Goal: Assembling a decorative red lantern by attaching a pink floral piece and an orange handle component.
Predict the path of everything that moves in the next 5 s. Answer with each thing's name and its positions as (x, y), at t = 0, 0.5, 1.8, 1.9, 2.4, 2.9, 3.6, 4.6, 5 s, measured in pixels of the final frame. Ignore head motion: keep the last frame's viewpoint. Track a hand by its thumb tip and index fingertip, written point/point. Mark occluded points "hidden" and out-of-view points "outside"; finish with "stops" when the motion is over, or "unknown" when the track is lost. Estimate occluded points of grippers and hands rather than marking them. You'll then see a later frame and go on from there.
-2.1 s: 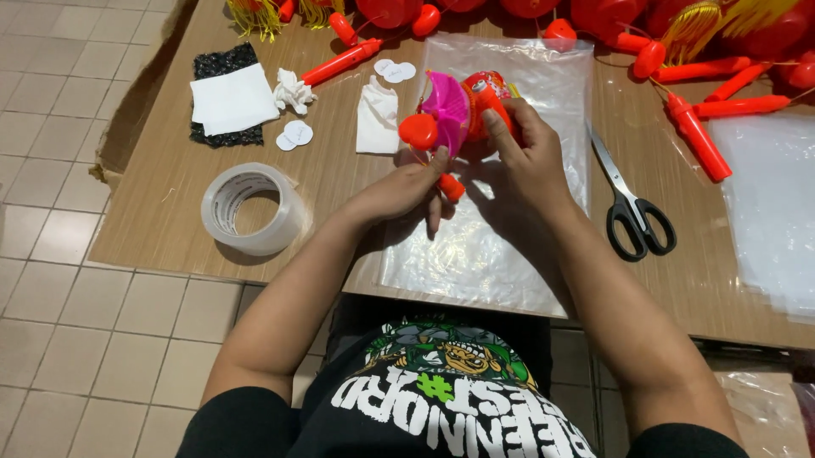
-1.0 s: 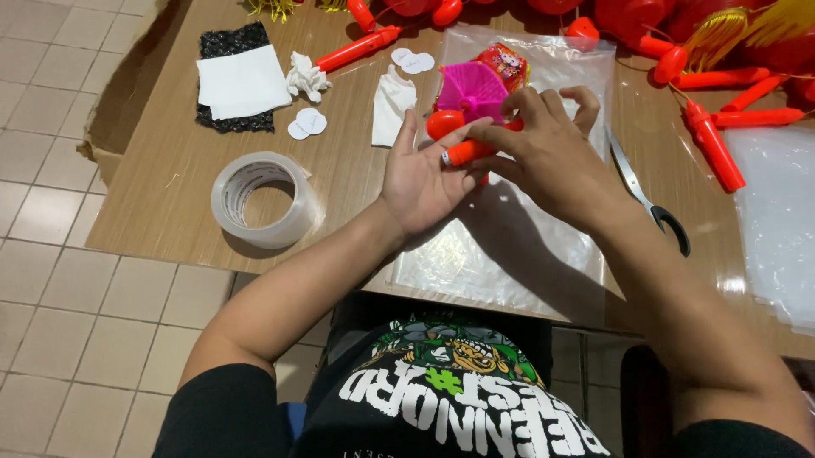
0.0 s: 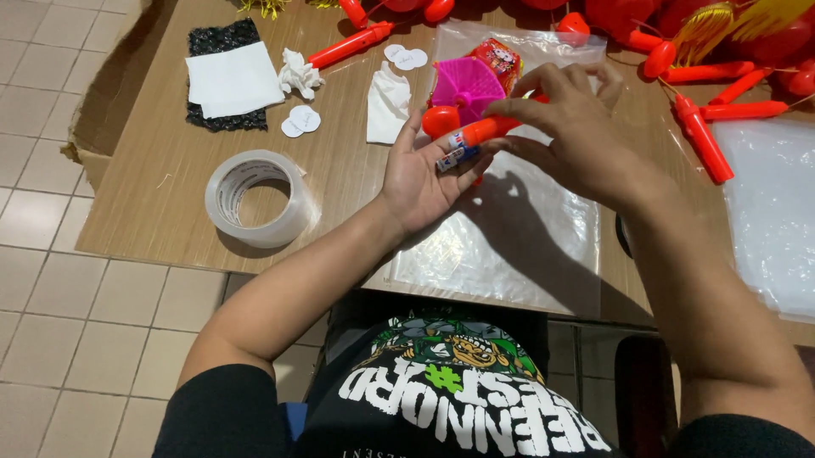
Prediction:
orange lantern handle tube: (498, 123) (535, 111) (547, 167) (547, 167) (547, 167) (547, 167) (547, 167) (524, 162) (529, 137)
small orange handle cap: (478, 181) (478, 181) (478, 181) (478, 181) (478, 181) (478, 181) hidden (450, 204) (476, 144)
pair of blue batteries: (457, 151) (443, 151) (471, 153) (472, 153) (670, 81) (672, 115) stops
left hand: (419, 107)/(484, 130) (420, 107)/(483, 122) (441, 117)/(504, 145) (441, 116)/(503, 143) (433, 111)/(496, 121) (432, 109)/(497, 120) (436, 108)/(505, 126) (436, 210)/(463, 200) (478, 159)/(476, 146)
right hand: (497, 145)/(486, 116) (530, 132)/(529, 102) (467, 168)/(457, 138) (469, 168)/(461, 136) (652, 76)/(667, 63) (656, 111)/(667, 98) (658, 122)/(707, 89) (505, 175)/(506, 152) (507, 148)/(508, 118)

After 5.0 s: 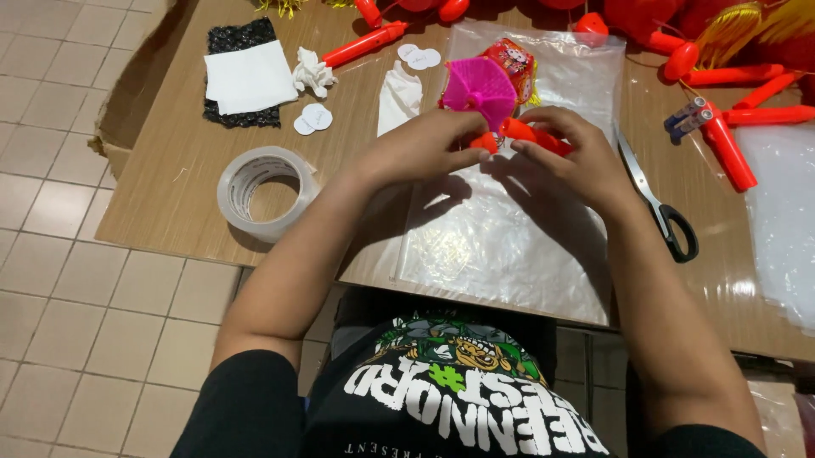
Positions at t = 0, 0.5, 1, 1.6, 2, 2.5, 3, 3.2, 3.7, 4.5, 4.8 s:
orange lantern handle tube: (536, 137) (521, 140) (517, 141) (517, 152) (517, 148) (517, 140) (516, 137) (530, 138) stops
small orange handle cap: (484, 144) (475, 142) (471, 142) (471, 136) (471, 132) (472, 127) stops
left hand: (485, 159)/(484, 145) (482, 146)/(477, 146) (482, 153)/(477, 143) (480, 156)/(484, 131) (474, 146)/(483, 131) (476, 140)/(483, 125) (475, 137)/(483, 121) (476, 136)/(482, 121) stops
right hand: (515, 148)/(517, 118) (511, 158)/(507, 130) (507, 158)/(504, 134) (505, 174)/(513, 149) (509, 163)/(507, 147) (519, 155)/(516, 146) (525, 145)/(521, 147) (523, 159)/(544, 140) (527, 151)/(539, 137) (533, 142)/(530, 148) (528, 145)/(531, 144)

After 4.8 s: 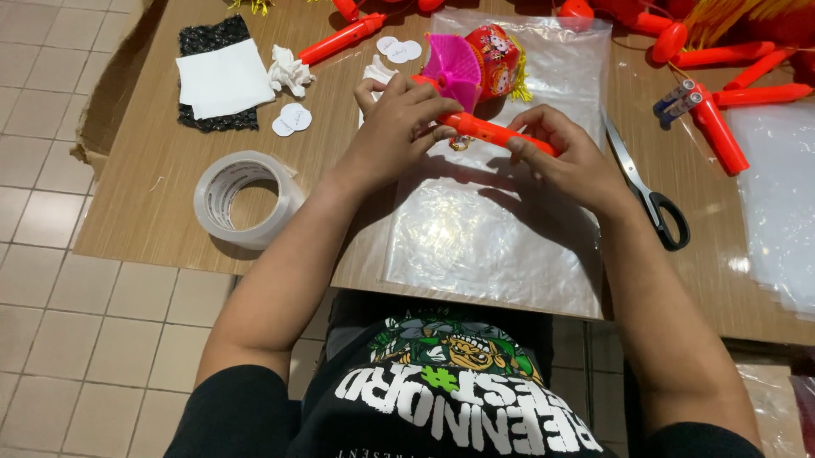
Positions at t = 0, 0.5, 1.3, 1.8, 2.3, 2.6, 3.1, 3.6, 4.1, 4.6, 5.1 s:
red lantern with pink top: (471, 66) (472, 67) (471, 68) (473, 77) (485, 88) (488, 84) stops
orange lantern handle tube: (503, 136) (495, 137) (527, 117) (563, 94) (499, 120) (489, 131) (501, 147) (508, 143) (511, 149) (507, 144) (504, 144)
small orange handle cap: (448, 120) (452, 120) (459, 128) (516, 154) hidden hidden hidden hidden hidden hidden (548, 138)
folded white tissue: (377, 73) (377, 73) (377, 73) (377, 73) (385, 91) (392, 84) (474, 160) (474, 134) (491, 162) (491, 149) (488, 157)
left hand: (459, 130)/(460, 119) (456, 130)/(463, 117) (471, 141)/(468, 126) (444, 105)/(441, 108) (382, 116)/(376, 111) (396, 89)/(380, 98) (474, 146)/(460, 143) (472, 132)/(471, 126) (481, 162)/(495, 140) (474, 159)/(475, 129) (475, 165)/(474, 143)
right hand: (510, 143)/(513, 141) (512, 145)/(509, 151) (525, 135)/(532, 108) (553, 105)/(537, 102) (508, 156)/(514, 126) (503, 160)/(508, 133) (496, 159)/(496, 126) (500, 155)/(502, 122) (505, 161)/(499, 130) (515, 159)/(506, 130) (506, 161)/(511, 126)

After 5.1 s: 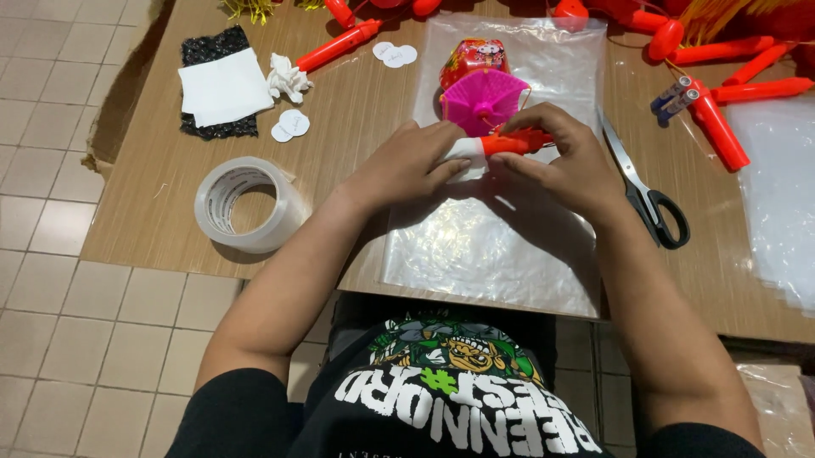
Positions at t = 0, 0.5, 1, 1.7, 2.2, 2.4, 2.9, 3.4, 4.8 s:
orange lantern handle tube: (495, 145) (493, 149) (487, 145) (482, 136) (479, 139) (480, 144) (479, 146) (484, 156) (481, 154)
small orange handle cap: (537, 137) (541, 142) (538, 142) (535, 136) (531, 139) (532, 141) (532, 145) (528, 152) (517, 152)
folded white tissue: (463, 158) (461, 154) (458, 135) (438, 125) (441, 128) (442, 131) (443, 136) (460, 154) (459, 146)
left hand: (467, 167)/(467, 144) (479, 172)/(449, 152) (464, 122)/(445, 153) (443, 110)/(438, 139) (445, 108)/(423, 147) (446, 112)/(421, 149) (450, 118)/(424, 153) (469, 146)/(445, 164) (469, 138)/(444, 159)
right hand: (497, 162)/(501, 127) (499, 140)/(506, 145) (506, 140)/(514, 130) (502, 149)/(515, 122) (502, 154)/(514, 125) (505, 144)/(506, 133) (501, 157)/(505, 135) (492, 170)/(498, 144) (489, 168)/(490, 144)

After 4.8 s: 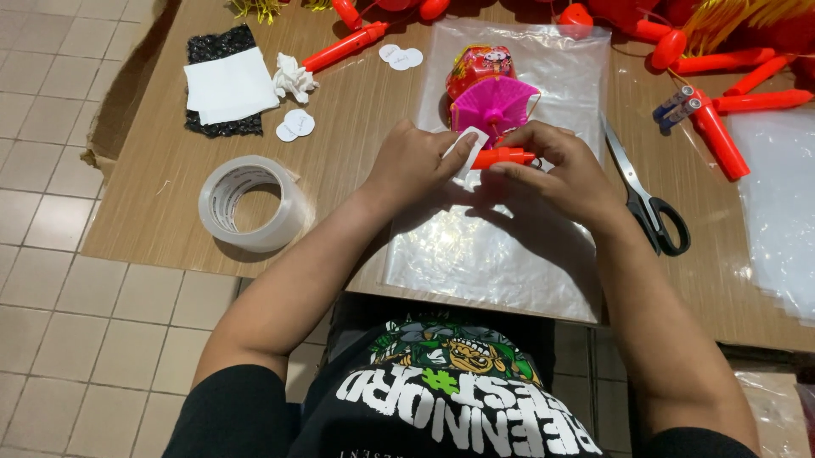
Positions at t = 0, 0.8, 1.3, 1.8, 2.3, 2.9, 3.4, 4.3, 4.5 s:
orange lantern handle tube: (488, 158) (486, 152) (487, 142) (486, 138) (484, 147) (483, 159) (486, 163) (485, 127) (480, 118)
small orange handle cap: (523, 156) (527, 152) (539, 136) (538, 135) (535, 142) (527, 155) (517, 161) (518, 114) (522, 94)
folded white tissue: (469, 149) (462, 141) (455, 130) (447, 127) (452, 138) (461, 151) (466, 156) (458, 130) (450, 124)
left hand: (477, 141)/(450, 161) (470, 131)/(447, 158) (455, 118)/(442, 150) (447, 110)/(429, 147) (454, 125)/(442, 152) (466, 142)/(449, 162) (472, 145)/(450, 166) (459, 120)/(449, 148) (450, 112)/(443, 145)
right hand: (496, 172)/(497, 148) (497, 170)/(502, 137) (512, 149)/(516, 128) (514, 150)/(522, 119) (511, 156)/(516, 128) (500, 169)/(501, 144) (487, 176)/(491, 152) (504, 136)/(525, 108) (520, 121)/(537, 126)

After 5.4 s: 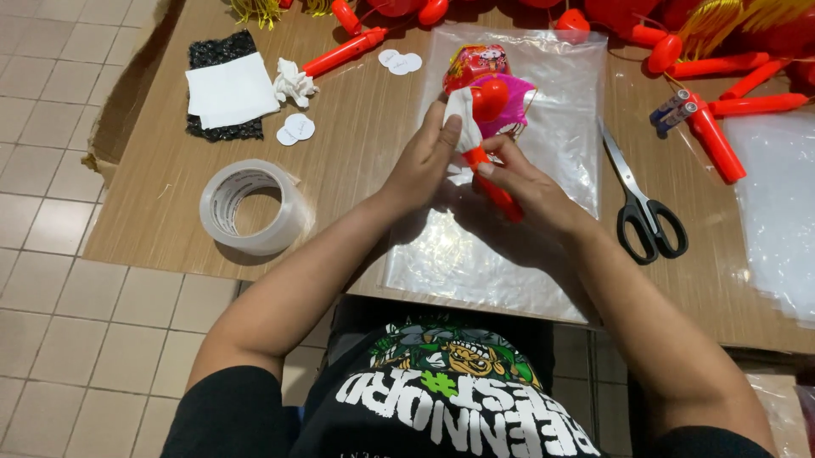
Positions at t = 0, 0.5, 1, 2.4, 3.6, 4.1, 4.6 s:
orange lantern handle tube: (493, 183) (486, 163) (487, 159) (479, 145) (489, 156) (484, 164) (487, 146)
folded white tissue: (462, 122) (450, 111) (458, 112) (441, 101) (448, 104) stops
left hand: (453, 114)/(466, 109) (443, 110)/(451, 122) (459, 118)/(470, 119) (447, 99)/(458, 92) (459, 115)/(456, 91) (463, 116)/(457, 97) (451, 108)/(452, 104)
right hand: (482, 169)/(470, 154) (489, 153)/(465, 150) (472, 168)/(476, 147) (474, 156)/(464, 161) (500, 142)/(471, 170) (472, 160)/(467, 165) (472, 159)/(479, 153)

